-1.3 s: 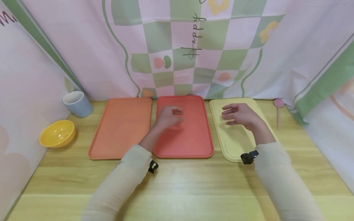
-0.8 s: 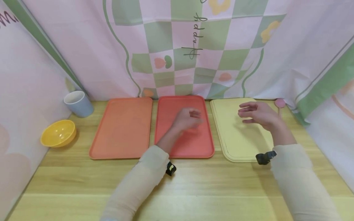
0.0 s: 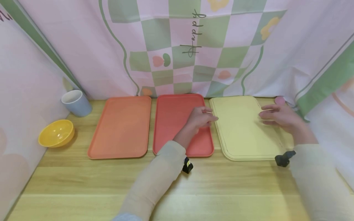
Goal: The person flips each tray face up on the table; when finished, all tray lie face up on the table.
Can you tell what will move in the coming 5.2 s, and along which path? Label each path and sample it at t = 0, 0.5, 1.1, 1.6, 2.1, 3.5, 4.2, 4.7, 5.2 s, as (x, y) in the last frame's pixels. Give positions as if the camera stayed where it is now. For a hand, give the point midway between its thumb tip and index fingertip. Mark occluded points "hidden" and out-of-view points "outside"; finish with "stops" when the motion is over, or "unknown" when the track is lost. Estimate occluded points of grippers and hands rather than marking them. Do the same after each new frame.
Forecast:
left hand: (223, 114) (227, 112) (230, 112) (230, 112) (230, 112) (225, 107) (228, 104) (230, 103) (233, 103)
right hand: (267, 112) (272, 113) (275, 114) (275, 117) (273, 120) (273, 117) (244, 112) (237, 118) (242, 113)

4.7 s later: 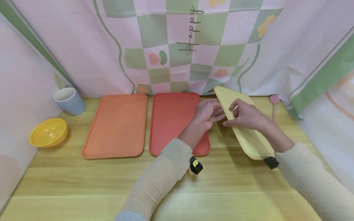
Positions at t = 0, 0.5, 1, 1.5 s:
yellow tray: (244, 123) (246, 122) (252, 118) (256, 113)
left hand: (227, 102) (230, 102) (239, 115) (249, 125)
right hand: (234, 117) (239, 112) (243, 103) (253, 94)

